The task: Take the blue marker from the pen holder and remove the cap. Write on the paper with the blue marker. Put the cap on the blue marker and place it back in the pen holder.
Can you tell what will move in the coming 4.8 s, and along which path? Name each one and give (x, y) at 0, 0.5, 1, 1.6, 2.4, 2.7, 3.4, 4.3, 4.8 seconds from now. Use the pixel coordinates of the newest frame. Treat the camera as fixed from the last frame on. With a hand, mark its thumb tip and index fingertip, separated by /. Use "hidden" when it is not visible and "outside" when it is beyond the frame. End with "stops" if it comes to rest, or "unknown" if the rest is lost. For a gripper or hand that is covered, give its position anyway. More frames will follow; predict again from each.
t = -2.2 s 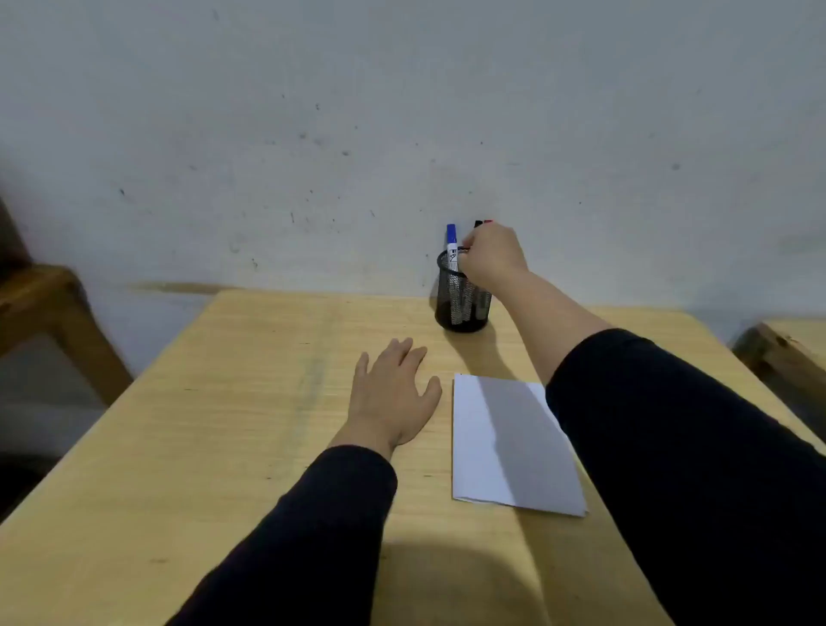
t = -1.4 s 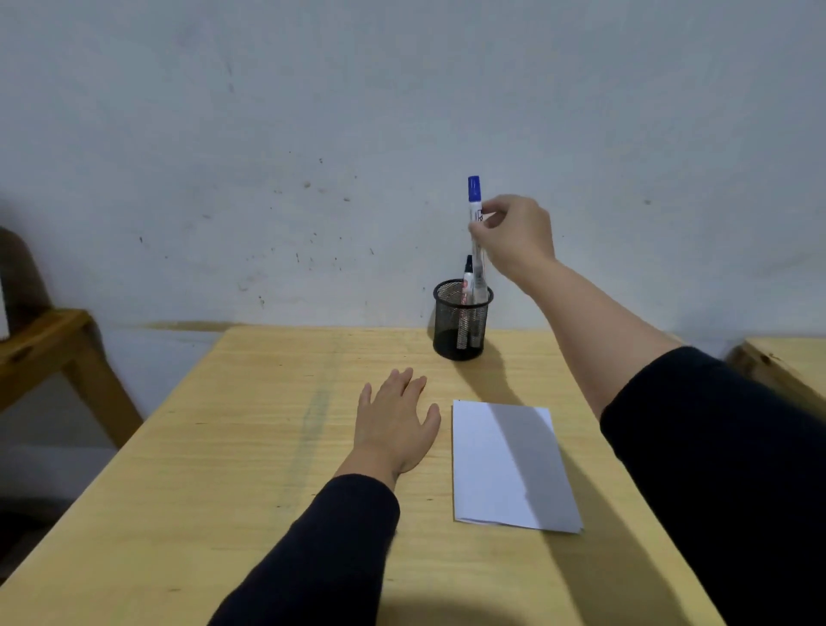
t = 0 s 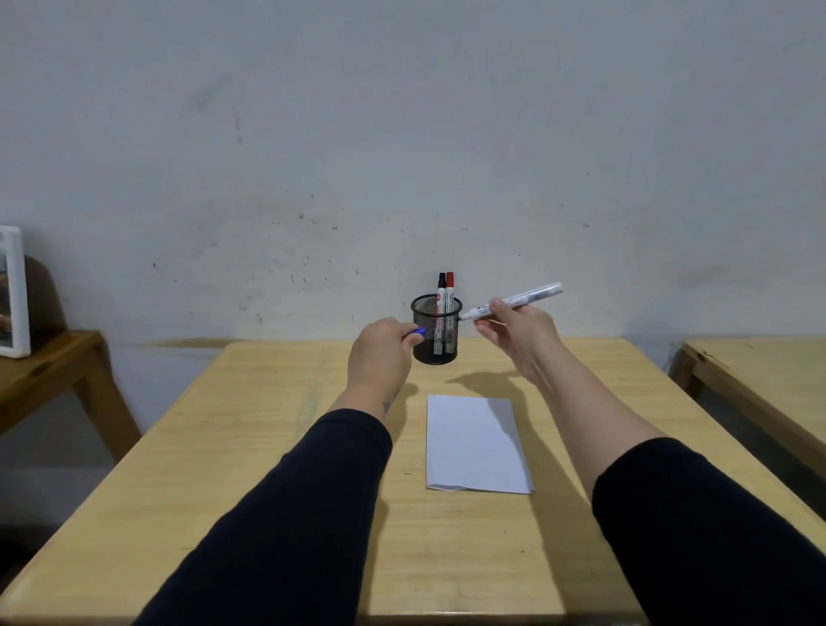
blue marker: (511, 302) (495, 315) (480, 355) (466, 368) (474, 356) (487, 339) (490, 276) (480, 290) (454, 302)
blue marker cap: (419, 333) (409, 397) (416, 396) (416, 396) (416, 396) (417, 398) (412, 278) (428, 292) (411, 298)
left hand: (415, 329)/(417, 329) (402, 401)/(400, 395) (427, 407)/(390, 378) (429, 416)/(390, 382) (423, 405)/(397, 373) (421, 385)/(427, 375) (407, 286)/(406, 275) (420, 295)/(430, 286) (402, 299)/(414, 293)
right hand: (490, 301)/(486, 309) (478, 318)/(476, 324) (458, 348)/(460, 355) (439, 368)/(441, 381) (458, 349)/(443, 368) (472, 338)/(460, 349) (469, 275)/(477, 271) (459, 292)/(466, 286) (441, 307)/(436, 280)

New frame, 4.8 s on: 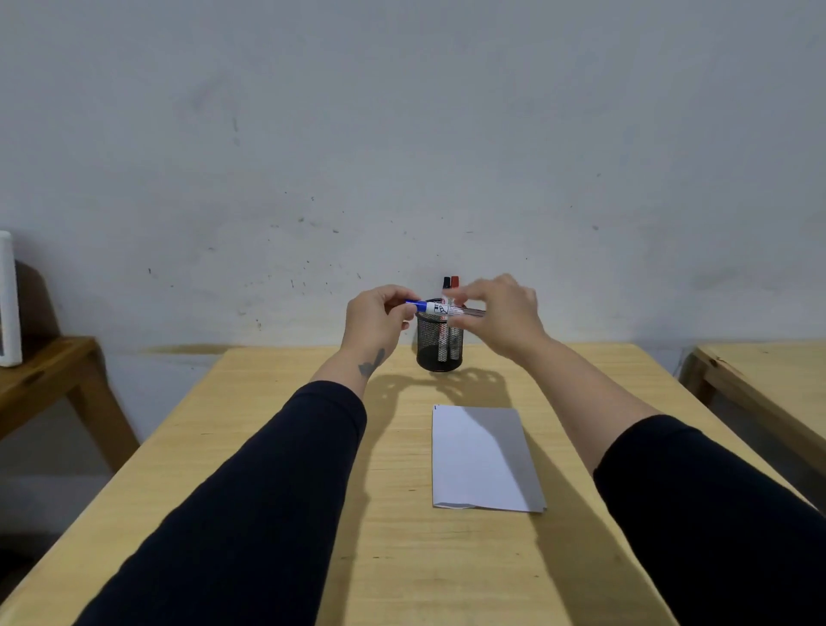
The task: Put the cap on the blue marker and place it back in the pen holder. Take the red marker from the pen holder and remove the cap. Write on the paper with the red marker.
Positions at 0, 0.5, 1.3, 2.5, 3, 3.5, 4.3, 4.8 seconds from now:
blue marker: (462, 310) (459, 259) (428, 322) stops
blue marker cap: (417, 306) (463, 221) (424, 287) stops
red marker: (454, 325) (454, 325) (450, 318) (489, 318) (487, 288) (503, 306) (474, 375) (472, 378)
red marker cap: (456, 281) (456, 281) hidden (443, 295) (438, 297) (411, 366) (415, 408) (415, 408)
left hand: (407, 306)/(419, 300) (407, 398)/(395, 378) (407, 395)/(393, 372) (435, 301)/(445, 284) (433, 298)/(443, 297) (411, 366)/(413, 364) (440, 419)/(402, 387) (438, 423)/(402, 388)
right hand: (448, 315)/(442, 286) (450, 253)/(456, 241) (453, 285)/(454, 279) (454, 305)/(454, 305) (469, 290)/(467, 313) (480, 307)/(476, 313) (442, 371)/(438, 379) (445, 379)/(447, 394)

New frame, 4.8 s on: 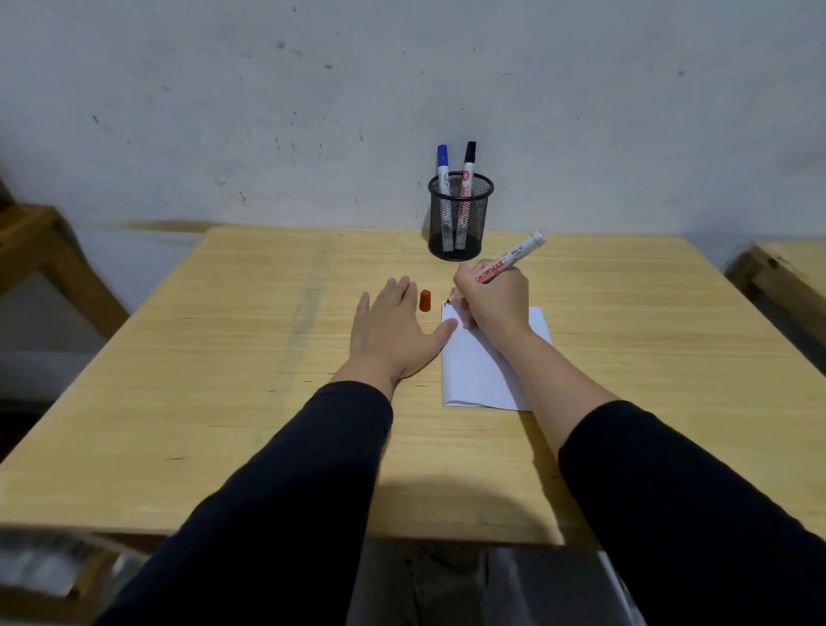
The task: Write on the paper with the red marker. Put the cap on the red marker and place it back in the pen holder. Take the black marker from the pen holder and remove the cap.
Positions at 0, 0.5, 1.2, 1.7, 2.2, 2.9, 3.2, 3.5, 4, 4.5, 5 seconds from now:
red marker: (497, 267) (503, 265) (525, 225) (541, 133) (530, 160) (507, 138) (492, 120) (484, 182) (469, 184) stops
red marker cap: (425, 301) (425, 301) (419, 248) (435, 160) (449, 177) (478, 100) (505, 70) (491, 146) (475, 142) stops
black marker: (466, 196) (466, 196) (466, 196) (466, 196) (466, 196) (466, 196) (466, 196) (466, 196) (462, 184) (459, 160) (494, 125)
black marker cap: (471, 152) (471, 152) (471, 152) (471, 152) (471, 152) (471, 152) (471, 152) (471, 152) (466, 152) (464, 116) (457, 109)
left hand: (452, 317)/(411, 277) (452, 317)/(412, 276) (425, 249)/(422, 240) (434, 170)/(442, 160) (445, 181)/(459, 172) (455, 177)/(407, 128) (472, 229)/(424, 200) (477, 224)/(446, 199) (478, 221)/(447, 202) (479, 222)/(447, 203) (443, 122)/(451, 77)
right hand: (463, 268)/(464, 285) (468, 265)/(466, 285) (484, 219)/(489, 222) (489, 149)/(505, 139) (474, 171)/(490, 159) (491, 134)/(488, 127) (490, 110)/(493, 102) (483, 174)/(483, 173) (469, 166)/(471, 163) (464, 128)/(464, 132) (477, 117)/(473, 112)

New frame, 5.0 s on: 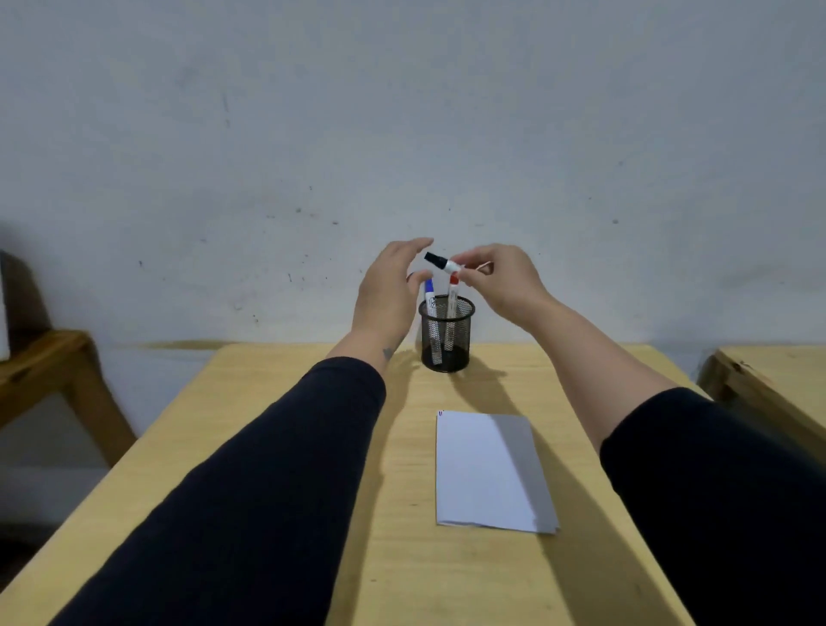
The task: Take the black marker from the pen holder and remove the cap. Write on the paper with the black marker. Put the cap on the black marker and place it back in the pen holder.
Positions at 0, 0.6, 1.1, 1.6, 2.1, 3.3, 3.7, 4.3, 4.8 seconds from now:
black marker: (467, 271) (482, 324) (481, 339) (505, 327) (501, 363) (485, 385) (496, 380) (503, 360) (491, 302)
black marker cap: (436, 259) (434, 333) (435, 353) (416, 390) (425, 403) (424, 412) (424, 412) (416, 399) (422, 315)
left hand: (425, 270)/(430, 238) (423, 331)/(435, 329) (422, 351)/(436, 357) (412, 386)/(415, 388) (427, 403)/(419, 382) (444, 435)/(403, 394) (445, 435)/(403, 395) (423, 405)/(424, 399) (415, 323)/(416, 313)
right hand: (453, 266)/(449, 261) (465, 322)/(458, 339) (463, 340)/(455, 348) (491, 332)/(479, 337) (471, 356)/(480, 363) (456, 387)/(457, 403) (463, 378)/(462, 400) (469, 364)/(484, 355) (457, 310)/(455, 309)

